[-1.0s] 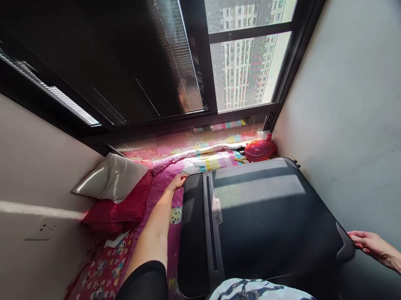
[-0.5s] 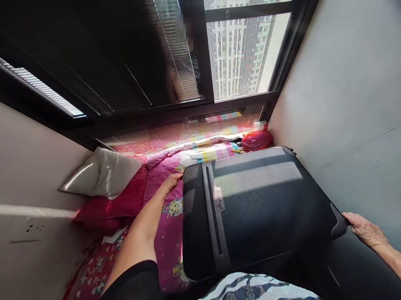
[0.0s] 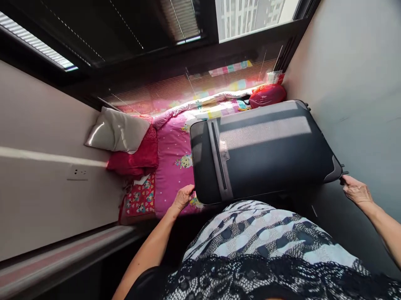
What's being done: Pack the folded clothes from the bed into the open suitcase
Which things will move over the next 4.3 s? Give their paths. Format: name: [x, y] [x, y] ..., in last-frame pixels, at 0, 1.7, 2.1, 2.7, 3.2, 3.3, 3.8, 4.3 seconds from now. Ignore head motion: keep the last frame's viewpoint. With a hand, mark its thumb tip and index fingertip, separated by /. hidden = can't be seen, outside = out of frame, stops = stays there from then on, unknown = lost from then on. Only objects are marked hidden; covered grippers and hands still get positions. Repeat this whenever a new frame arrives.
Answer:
black wheeled suitcase: [263, 154] hidden [267, 164] [269, 180] [270, 193] stops

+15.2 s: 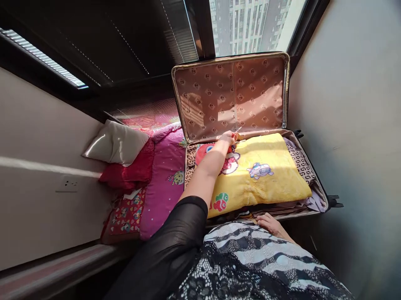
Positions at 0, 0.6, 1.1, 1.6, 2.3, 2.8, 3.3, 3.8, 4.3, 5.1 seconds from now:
yellow cartoon towel: [254, 173] [254, 173] [250, 170] [250, 169] [239, 185] [93, 216] [117, 223] stops
beige patterned garment: [302, 164] [302, 164] [302, 164] [302, 164] [302, 164] [302, 164] [302, 164] [302, 164] [302, 164] [237, 170]
right hand: [259, 227]/[253, 230] [259, 225]/[252, 227] [280, 196]/[280, 186] unknown

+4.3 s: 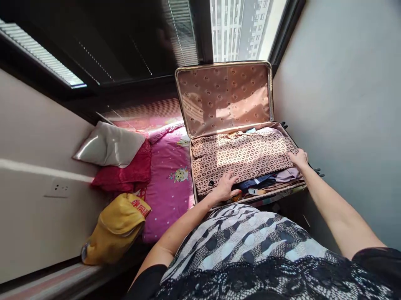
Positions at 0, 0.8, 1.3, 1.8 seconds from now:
beige patterned garment: [241, 158] [243, 159] [260, 156] [267, 171]
left hand: [239, 192]/[240, 180] [241, 185]/[242, 179] unknown
right hand: [287, 153]/[294, 150] [280, 149]/[284, 148] [273, 180]/[271, 175] [308, 205]/[275, 175]

